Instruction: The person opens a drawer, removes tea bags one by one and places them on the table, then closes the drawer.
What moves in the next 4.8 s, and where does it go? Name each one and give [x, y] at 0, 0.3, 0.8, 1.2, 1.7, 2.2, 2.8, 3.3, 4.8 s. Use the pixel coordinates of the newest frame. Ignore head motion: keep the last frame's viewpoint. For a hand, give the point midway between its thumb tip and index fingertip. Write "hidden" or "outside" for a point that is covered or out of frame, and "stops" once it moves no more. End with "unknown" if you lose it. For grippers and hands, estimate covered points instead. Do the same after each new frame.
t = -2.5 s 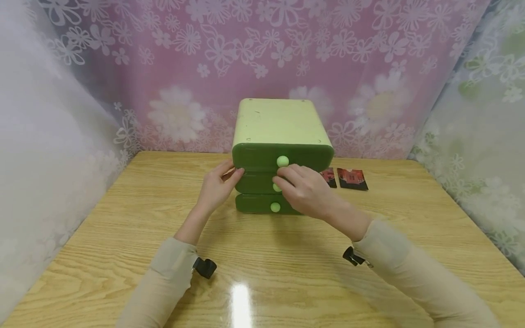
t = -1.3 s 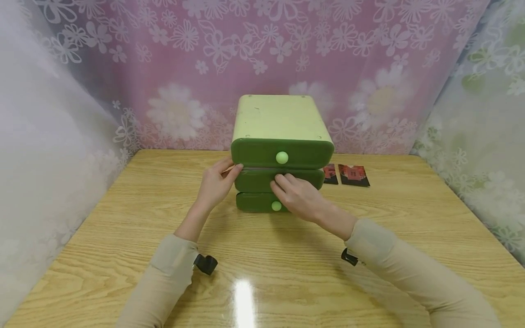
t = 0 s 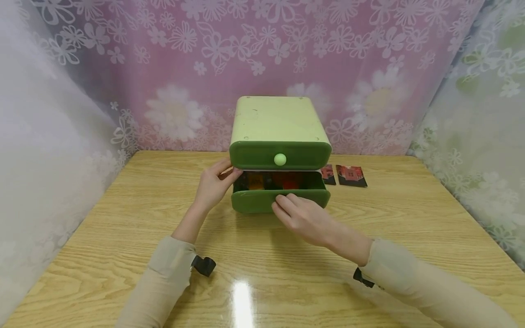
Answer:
green drawer with round knob: [277, 195] [278, 196] [279, 206] [279, 211] [280, 215] [280, 221] [280, 225] [280, 227] [281, 230]
right hand: [282, 206] [282, 209] [283, 220] [285, 224] [284, 229] [283, 236] [283, 241] [283, 243] [302, 202]

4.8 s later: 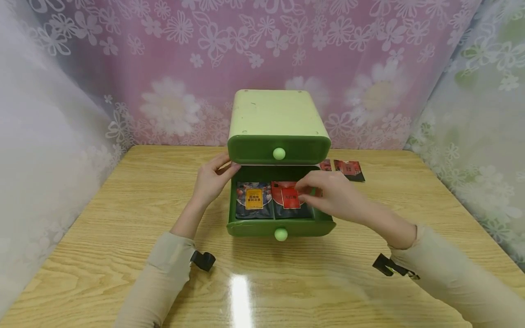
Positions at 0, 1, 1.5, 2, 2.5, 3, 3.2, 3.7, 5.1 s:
red and black tea bag: [290, 200] [288, 199] [288, 201] [290, 205] [296, 204] [306, 196] [315, 190] [348, 177] [338, 197]
right hand: [301, 197] [294, 195] [294, 196] [297, 193] [309, 196] [325, 185] [335, 179] [369, 165] [345, 184]

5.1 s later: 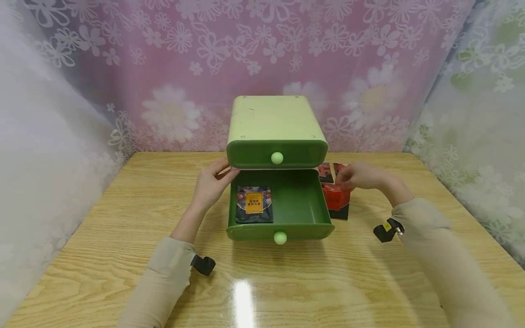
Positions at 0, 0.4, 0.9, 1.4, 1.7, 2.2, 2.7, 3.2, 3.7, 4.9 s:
right hand: [344, 187] [336, 184] [333, 183] [333, 182] [334, 181] [341, 177] [342, 180] [329, 197] [297, 196] [260, 199]

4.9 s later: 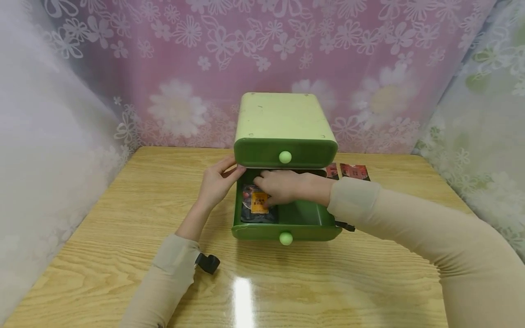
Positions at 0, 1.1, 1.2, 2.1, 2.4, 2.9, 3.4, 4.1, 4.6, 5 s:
dark tea bag with orange label: [258, 203] [266, 210] [266, 210] [282, 206] [293, 202] [352, 172] [376, 172] [373, 199] [366, 199] [366, 200]
right hand: [266, 198] [269, 199] [271, 198] [296, 192] [314, 188] [376, 167] [396, 170] [385, 183] [376, 184] [376, 187]

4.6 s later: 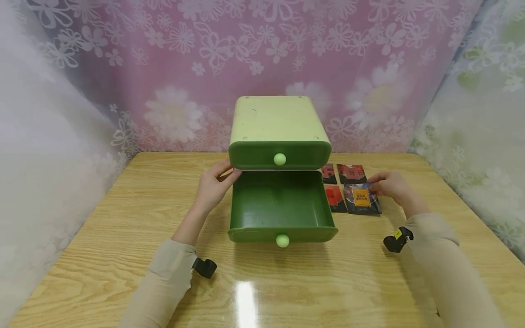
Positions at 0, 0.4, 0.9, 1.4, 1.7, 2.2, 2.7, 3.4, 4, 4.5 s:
right hand: [372, 184] [372, 187] [372, 186] [379, 186] [379, 185] [365, 191] [349, 199] [309, 223] [282, 248] [281, 245]

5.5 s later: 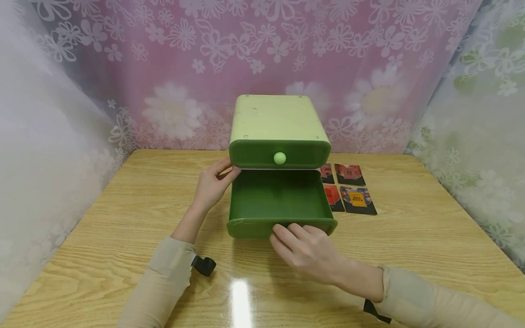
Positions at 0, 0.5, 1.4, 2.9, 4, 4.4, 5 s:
green drawer with round knob: [280, 221] [280, 213] [278, 202] [276, 189] [274, 185] [274, 181] [274, 179]
right hand: [280, 236] [281, 226] [280, 216] [278, 197] [279, 189] [279, 185] [279, 184]

